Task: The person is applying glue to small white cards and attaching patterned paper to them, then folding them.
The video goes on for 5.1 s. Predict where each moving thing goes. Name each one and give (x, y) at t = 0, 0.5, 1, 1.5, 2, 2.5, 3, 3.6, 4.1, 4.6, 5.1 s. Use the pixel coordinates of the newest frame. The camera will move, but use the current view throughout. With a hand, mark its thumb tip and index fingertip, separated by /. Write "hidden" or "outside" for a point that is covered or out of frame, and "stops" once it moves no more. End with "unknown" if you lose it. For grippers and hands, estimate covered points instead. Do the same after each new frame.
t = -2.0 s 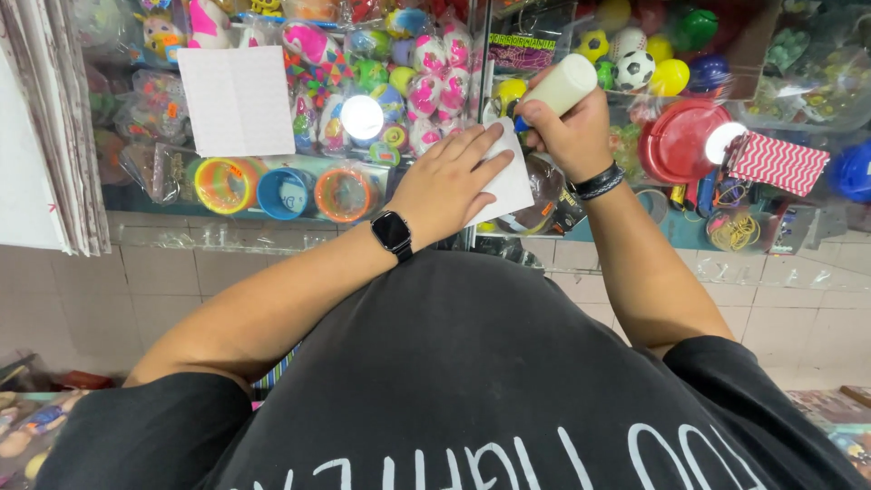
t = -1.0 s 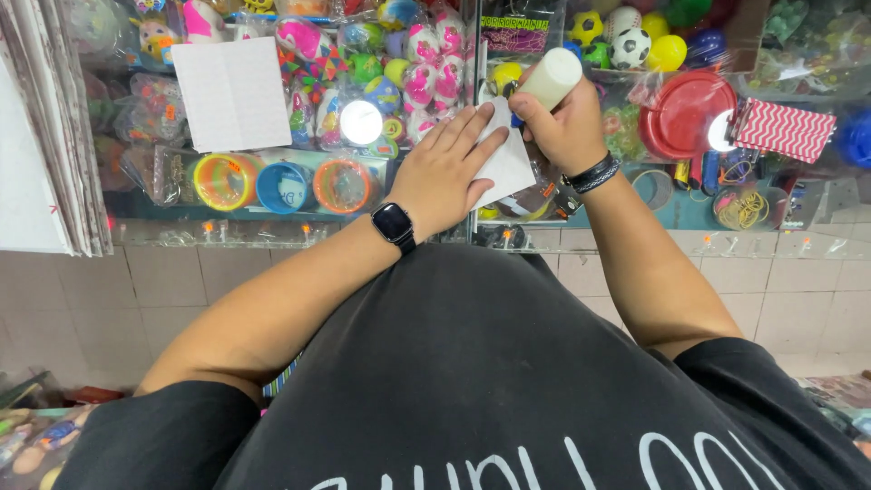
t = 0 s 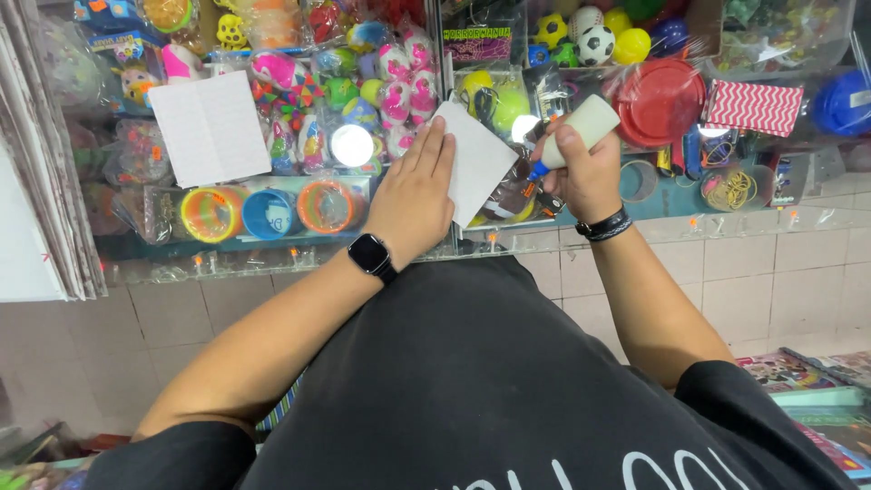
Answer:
white glue bottle with blue nozzle: (577, 133) (574, 105) (492, 58) (492, 75) (512, 107) (533, 146) (602, 107) (624, 91) (637, 103) stops
left hand: (441, 191)/(451, 140) (479, 198)/(477, 169) (469, 199)/(462, 126) (466, 202)/(461, 124) (468, 202)/(461, 123) (469, 199)/(457, 126) (449, 196)/(444, 180) (467, 213)/(468, 185) (451, 188)/(462, 167) (424, 206)/(460, 184) (436, 208)/(460, 178)
right hand: (564, 126)/(551, 130) (559, 97)/(550, 106) (458, 71)/(468, 68) (457, 89)/(469, 87) (476, 120)/(488, 127) (501, 160)/(510, 161) (581, 104)/(601, 130) (587, 115)/(607, 113) (484, 232)/(486, 224) (482, 230)/(473, 210) (461, 225)/(459, 200)

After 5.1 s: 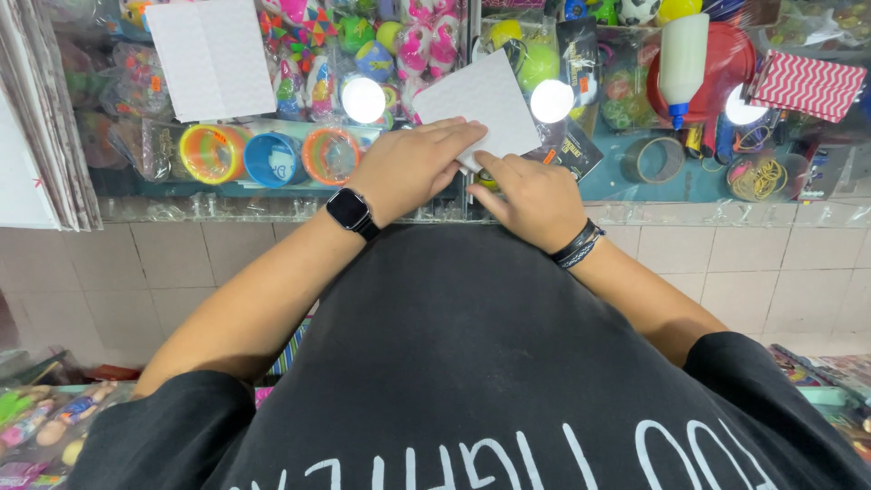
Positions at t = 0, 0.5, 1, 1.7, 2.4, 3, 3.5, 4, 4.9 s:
white paper with red zigzag side: (478, 110) (478, 111) (485, 115) (499, 103) (490, 104) stops
left hand: (451, 163)/(480, 133) (438, 154)/(480, 126) (452, 152)/(481, 138) (504, 125)/(491, 104) (466, 94)/(475, 93) (459, 92)/(466, 108) (473, 103)/(474, 109) (451, 109)/(466, 122) (454, 117)/(476, 115)
right hand: (476, 184)/(477, 157) (487, 164)/(469, 149) (500, 168)/(494, 168) (536, 136)/(541, 153) (530, 107)/(541, 114) (457, 171)/(454, 144) (447, 176)/(438, 139) (447, 179)/(443, 142) (542, 148)/(530, 123)

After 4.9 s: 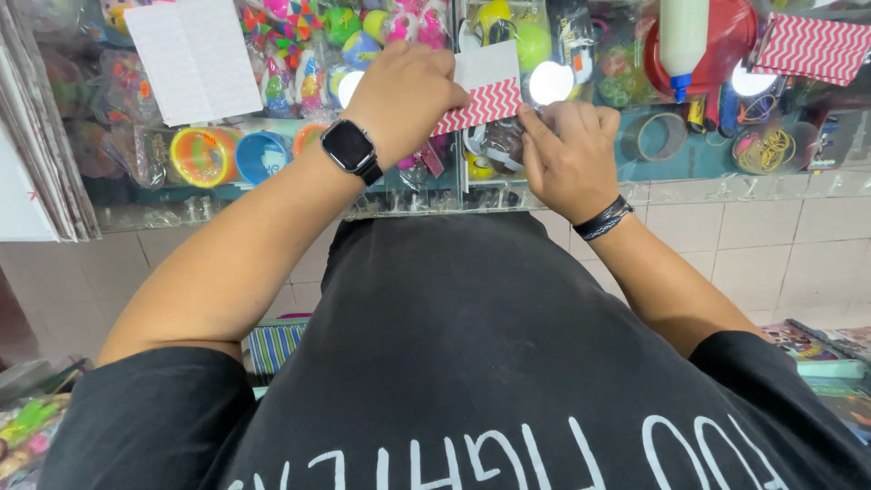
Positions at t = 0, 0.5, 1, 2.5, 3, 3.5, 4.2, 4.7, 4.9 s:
white paper with red zigzag side: (476, 90) (468, 85) (516, 154) (520, 125) (524, 124) (519, 125) (510, 121) (502, 126) (500, 130)
left hand: (442, 106)/(464, 102) (473, 134)/(506, 120) (506, 198)/(519, 192) (517, 134)/(534, 100) (515, 131)/(532, 99) (512, 132)/(525, 92) (511, 128)/(507, 91) (510, 129)/(511, 82) (501, 122)/(510, 81)
right hand: (533, 132)/(519, 106) (580, 109)/(573, 98) (552, 242)/(560, 229) (560, 92)/(554, 86) (576, 81)/(560, 70) (566, 90)/(556, 77) (541, 123)/(513, 100) (515, 141)/(501, 90) (515, 142)/(502, 89)

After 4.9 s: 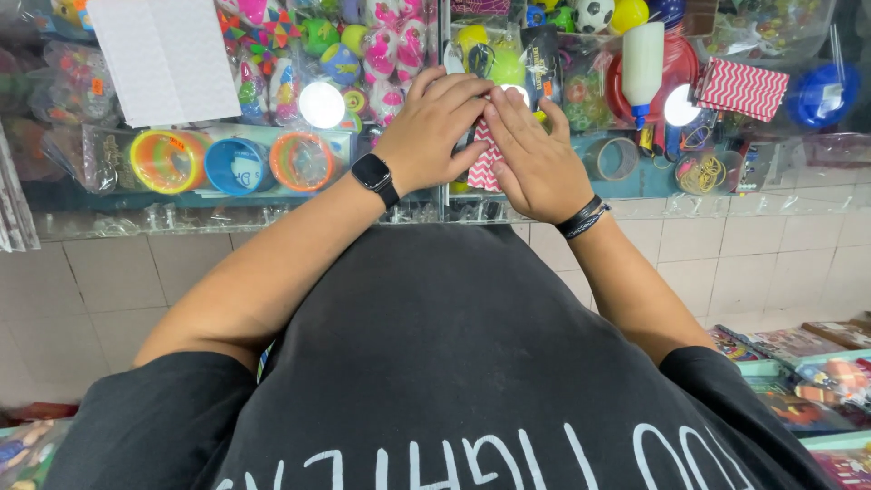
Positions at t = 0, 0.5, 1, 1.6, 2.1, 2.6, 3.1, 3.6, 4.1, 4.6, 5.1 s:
left hand: (486, 139)/(495, 102) (489, 157)/(492, 111) (491, 151)/(500, 117) (479, 144)/(502, 110) (500, 147)/(500, 105) (495, 150)/(499, 108) (500, 169)/(500, 107) (500, 168)/(498, 107) (499, 170)/(501, 113) (491, 170)/(501, 109) (490, 149)/(501, 113)
right hand: (498, 159)/(487, 109) (490, 161)/(492, 101) (519, 139)/(528, 91) (505, 148)/(508, 100) (508, 148)/(508, 94) (541, 158)/(506, 130) (541, 196)/(501, 189) (556, 126)/(514, 102) (525, 137)/(501, 89) (528, 180)/(496, 143) (499, 244)/(485, 181)

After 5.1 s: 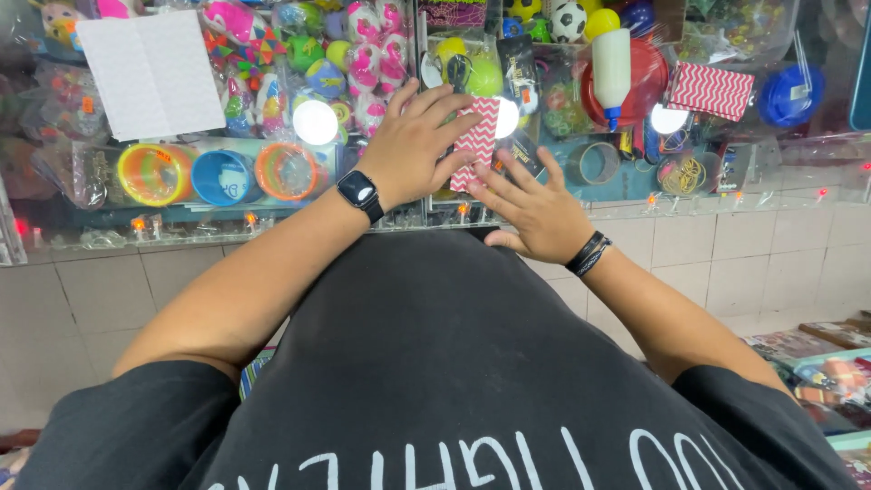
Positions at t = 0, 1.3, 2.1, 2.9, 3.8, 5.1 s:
white paper with red zigzag side: (474, 144) (476, 147) (478, 143) (478, 145) (478, 146) (721, 89)
stack of white paper squares: (151, 75) (151, 75) (151, 75) (151, 75) (151, 75) (168, 60)
left hand: (471, 152)/(480, 117) (465, 176)/(478, 117) (469, 200)/(477, 109) (469, 218)/(498, 140) (473, 118)/(460, 47) (202, 81)/(196, 63)
right hand: (484, 245)/(468, 184) (461, 223)/(477, 166) (443, 236)/(457, 155) (477, 239)/(459, 214) (495, 167)/(464, 138) (709, 124)/(707, 94)

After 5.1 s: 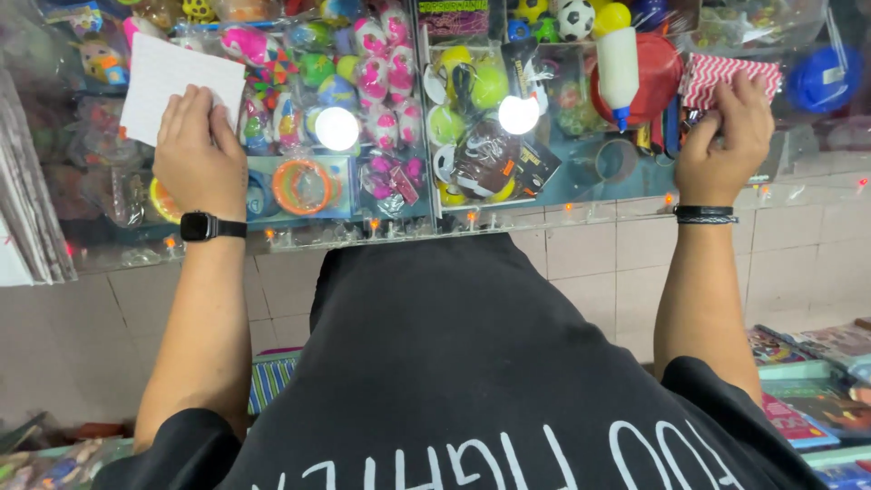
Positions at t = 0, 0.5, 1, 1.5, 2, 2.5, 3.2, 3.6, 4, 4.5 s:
white glue bottle with blue nozzle: (618, 73) (615, 69) (549, 77) (550, 83) (548, 87) (541, 90) (563, 81) (619, 64) (597, 48) (533, 1)
stack of white paper squares: (182, 93) (187, 105) (192, 98) (195, 88) (205, 98) (205, 105) (203, 91) stops
white paper square: (182, 90) (189, 100) (191, 93) (196, 82) (205, 92) (199, 95) (189, 61) (431, 89) (455, 103) (451, 102)
left hand: (214, 109)/(208, 93) (251, 119)/(224, 99) (227, 118)/(232, 110) (246, 108)/(208, 102) (267, 103)/(235, 93) (264, 107)/(222, 60) (206, 87)/(211, 78) (456, 159)/(448, 153) (490, 145)/(496, 110) (488, 140)/(498, 109)
right hand: (720, 118)/(717, 87) (595, 68)/(635, 66) (546, 53)/(544, 58) (541, 70)/(548, 58) (535, 79)/(548, 70) (527, 82)/(541, 74) (570, 60)/(565, 57) (650, 38)/(592, 60) (587, 54)/(588, 21) outside/(513, 12)

